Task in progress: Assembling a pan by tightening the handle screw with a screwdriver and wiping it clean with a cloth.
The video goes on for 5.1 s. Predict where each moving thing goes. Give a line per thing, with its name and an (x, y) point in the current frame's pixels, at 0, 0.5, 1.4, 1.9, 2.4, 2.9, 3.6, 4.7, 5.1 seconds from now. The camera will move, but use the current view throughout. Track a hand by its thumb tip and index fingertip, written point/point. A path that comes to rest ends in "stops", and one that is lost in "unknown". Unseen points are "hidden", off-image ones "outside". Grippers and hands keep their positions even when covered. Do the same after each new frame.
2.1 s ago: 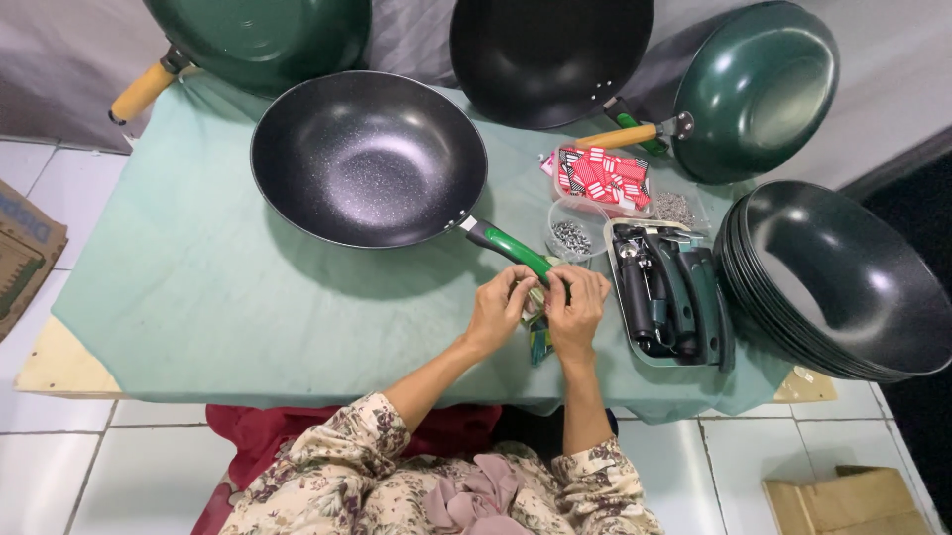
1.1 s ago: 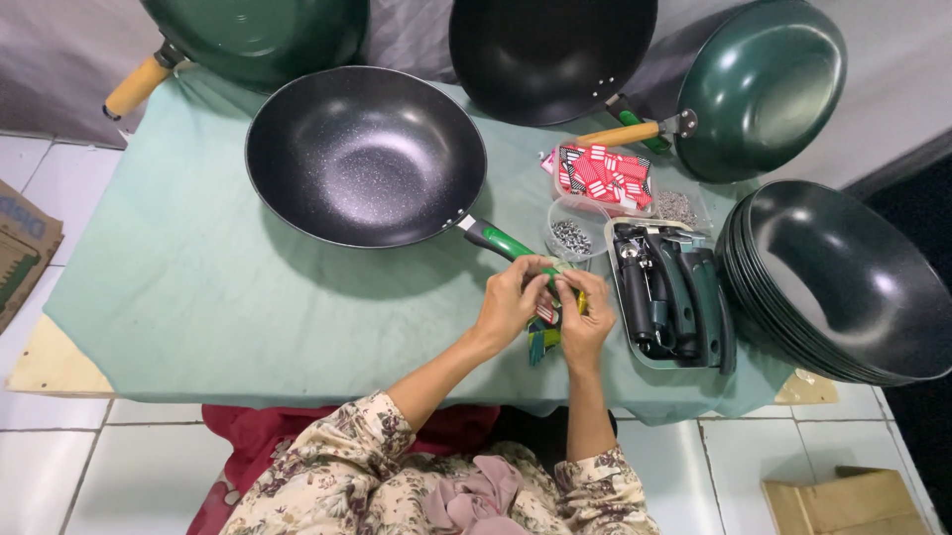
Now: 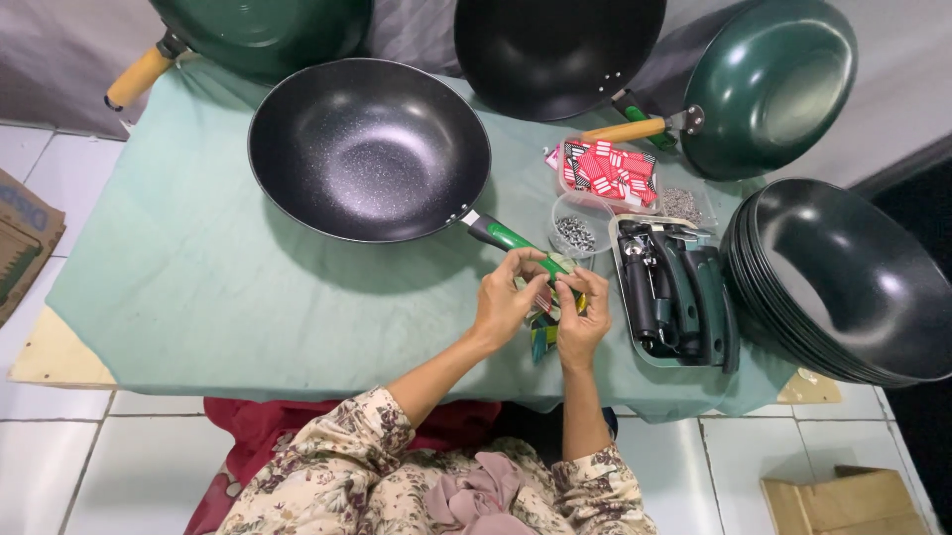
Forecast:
red and white hang tag: (546, 302) (546, 300) (555, 298) (548, 303) (547, 299) (548, 301) (544, 303) (554, 300) (542, 275)
left hand: (546, 280)/(545, 259) (550, 278)/(545, 256) (559, 276)/(549, 244) (552, 282)/(553, 238) (550, 277)/(547, 239) (551, 281)/(549, 239) (550, 276)/(548, 240) (557, 267)/(558, 249) (496, 243)/(503, 230)
right hand: (557, 281)/(572, 272) (555, 281)/(578, 267) (562, 279)/(589, 265) (558, 279)/(576, 264) (561, 280)/(563, 276) (560, 276)/(564, 276) (560, 271)/(563, 275) (574, 263)/(570, 262) (597, 233)/(595, 233)

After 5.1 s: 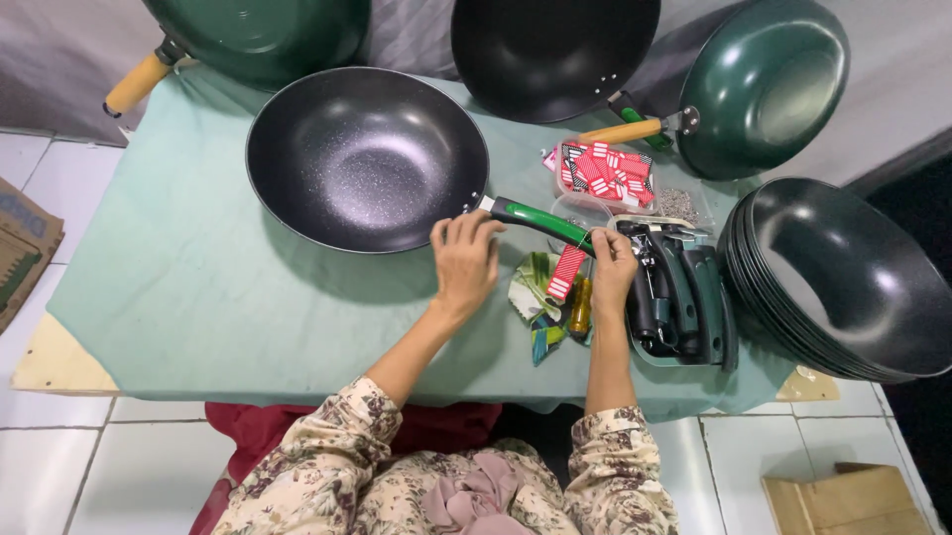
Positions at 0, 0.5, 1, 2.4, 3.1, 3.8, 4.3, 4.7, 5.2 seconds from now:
green patterned cloth: (537, 300) (525, 290) (513, 298) (512, 228) (502, 252) (507, 243) (509, 241) (537, 291) (539, 253)
left hand: (495, 244)/(502, 232) (422, 252)/(415, 240) (406, 261)/(404, 257) stops
right hand: (596, 234)/(593, 233) (524, 299)/(545, 268) (532, 309)/(534, 308) (472, 233)/(475, 203) (478, 230)/(491, 217) (484, 246)/(486, 222) (475, 242)/(477, 215) (532, 246)/(536, 251) (510, 259)/(498, 230)

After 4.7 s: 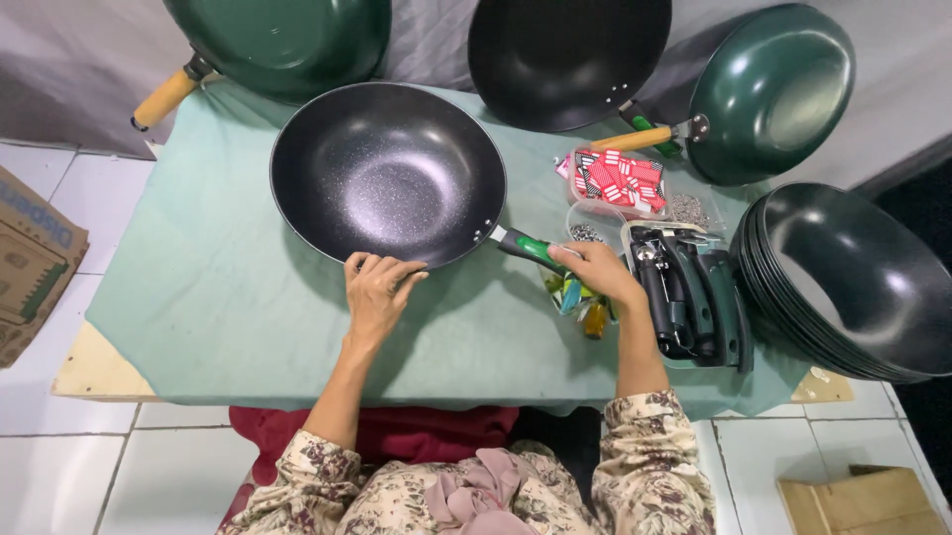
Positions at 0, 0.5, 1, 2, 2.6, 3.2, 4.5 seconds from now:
green wok with black and green handle: (388, 177) (386, 177) (385, 180) (453, 251) (448, 218) (449, 218) (470, 219)
green patterned cloth: (571, 288) (567, 252) (554, 238) (748, 124) (725, 70) (682, 92) (731, 112)
red and white hang tag: hidden hidden hidden (796, 164) (839, 82) (771, 134) (789, 164)
left hand: (424, 273)/(423, 269) (426, 269)/(424, 266) (427, 268)/(424, 265) (505, 151)/(497, 160) (501, 88)/(495, 97) (501, 93)/(498, 97) (545, 102)/(537, 106)
right hand: (549, 249)/(552, 253) (527, 262)/(516, 234) (522, 248)/(506, 230) (663, 178)/(693, 144) (668, 98)/(661, 76) (638, 110)/(629, 105) (685, 141)/(677, 122)

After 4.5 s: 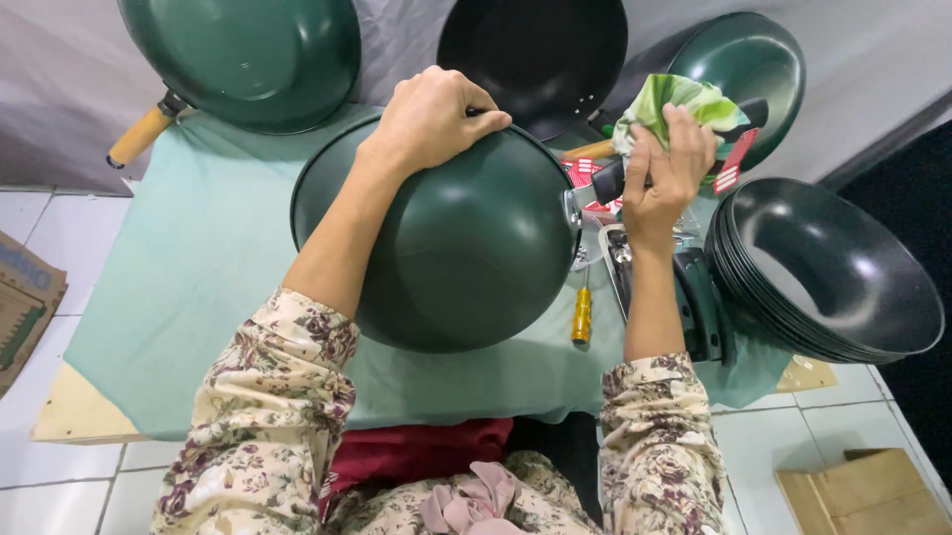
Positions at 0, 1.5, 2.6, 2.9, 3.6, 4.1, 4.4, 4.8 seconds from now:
green wok with black and green handle: (439, 233) (440, 234) (448, 232) (436, 239) (428, 229) (485, 217) (464, 221) (465, 222)
green patterned cloth: (677, 116) (689, 131) (640, 144) (638, 219) (508, 215) (453, 220) (544, 144) (581, 148)
red and white hang tag: (735, 160) (739, 181) (722, 139) (718, 128) (651, 48) outside outside (511, 2)
left hand: (501, 117)/(495, 122) (368, 119)/(369, 145) (357, 125)/(358, 153) (331, 140)/(334, 169) (309, 168)/(318, 200) (345, 226)/(364, 246) (336, 254)/(360, 263) (330, 287)/(357, 278)
right hand: (637, 146)/(629, 128) (643, 180)/(635, 151) (660, 146)/(685, 124) (650, 208)/(718, 192) (427, 257)/(418, 234) (359, 259)/(349, 238) (506, 177)/(510, 138) (563, 91)/(550, 100)

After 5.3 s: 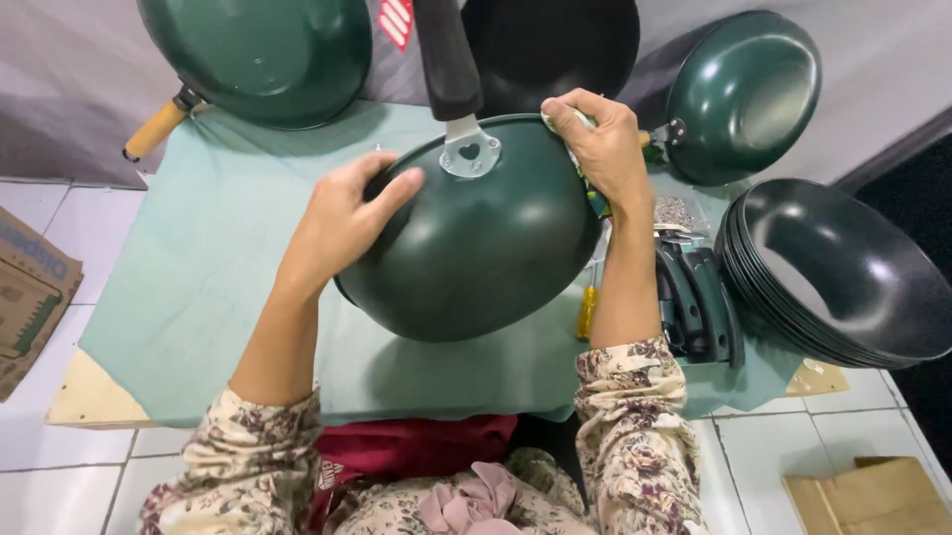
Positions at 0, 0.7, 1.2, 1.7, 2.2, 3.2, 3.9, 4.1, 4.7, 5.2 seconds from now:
green wok with black and green handle: (469, 227) (435, 212) (486, 198) (467, 206) (467, 212) (480, 191) (490, 196) (490, 189) (486, 187) (482, 189)
green patterned cloth: (580, 156) (507, 214) (442, 231) (533, 124) (538, 132) (480, 274) (526, 150) (593, 147) (565, 189) (465, 229)
red and white hang tag: (396, 21) (123, 121) (220, 301) (232, 338) (233, 307) (249, 309) (260, 317) (263, 316) (262, 324) (263, 339)
left hand: (411, 169)/(410, 170) (328, 157)/(339, 179) (356, 225)/(369, 241) (345, 256)/(355, 255) (348, 250)/(373, 302) (351, 146)/(364, 163) (368, 147)/(382, 168) (371, 145)/(382, 164) (365, 143)/(376, 159) (365, 161)/(379, 177)
right hand: (546, 102)/(543, 122) (436, 256)/(434, 226) (348, 260)/(338, 241) (494, 85)/(487, 81) (504, 89)/(507, 89) (401, 306)/(393, 291) (437, 180)/(426, 151) (566, 132)/(565, 106) (529, 207)/(535, 174) (380, 264)/(363, 244)

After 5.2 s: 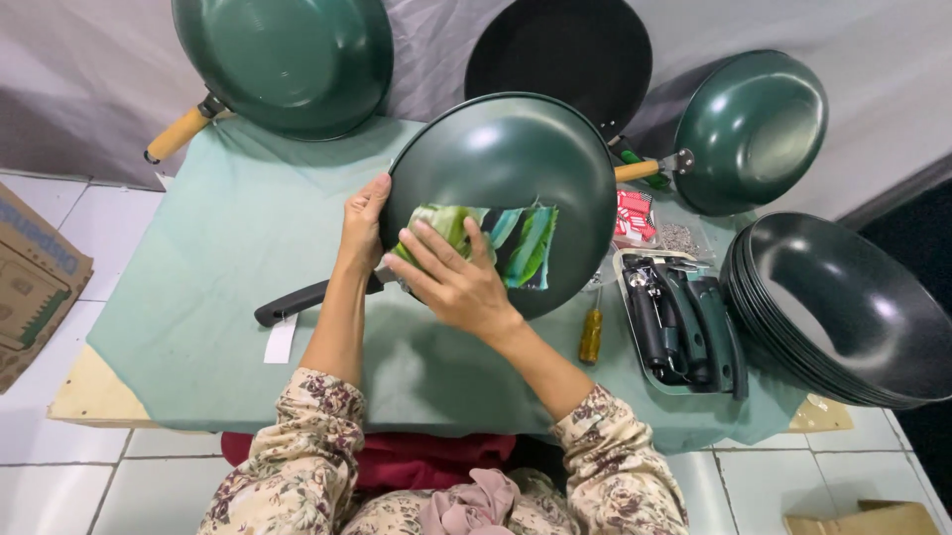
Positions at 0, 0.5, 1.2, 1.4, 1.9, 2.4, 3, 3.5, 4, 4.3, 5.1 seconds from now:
green wok with black and green handle: (498, 205) (491, 220) (481, 222) (470, 226) (462, 234) (476, 243) (495, 245) (491, 248) (490, 245) stops
green patterned cloth: (483, 242) (462, 266) (497, 321) (526, 312) (545, 199) (476, 165) (535, 166) (496, 203) (496, 225) (465, 296) (565, 299)
red and white hang tag: (280, 340) (290, 371) (288, 371) (282, 366) (264, 350) (263, 350) (258, 326) (258, 332) (261, 345) stops
left hand: (389, 173)/(401, 190) (385, 194)/(402, 200) (376, 194)/(389, 197) (367, 194)/(379, 197) (355, 189)/(370, 190) (360, 197)/(375, 197) (376, 215)/(388, 231) (317, 221)/(375, 232) (328, 225)/(382, 235) (331, 223)/(382, 229) (342, 226)/(381, 228)
right hand: (400, 272)/(385, 251) (392, 288)/(375, 268) (445, 341)/(429, 327) (497, 326)/(508, 299) (550, 173)/(564, 136) (360, 182)/(362, 148) (481, 122)/(490, 117) (381, 211)/(388, 181) (397, 233)/(395, 208) (388, 309)/(378, 283) (518, 296)/(535, 268)

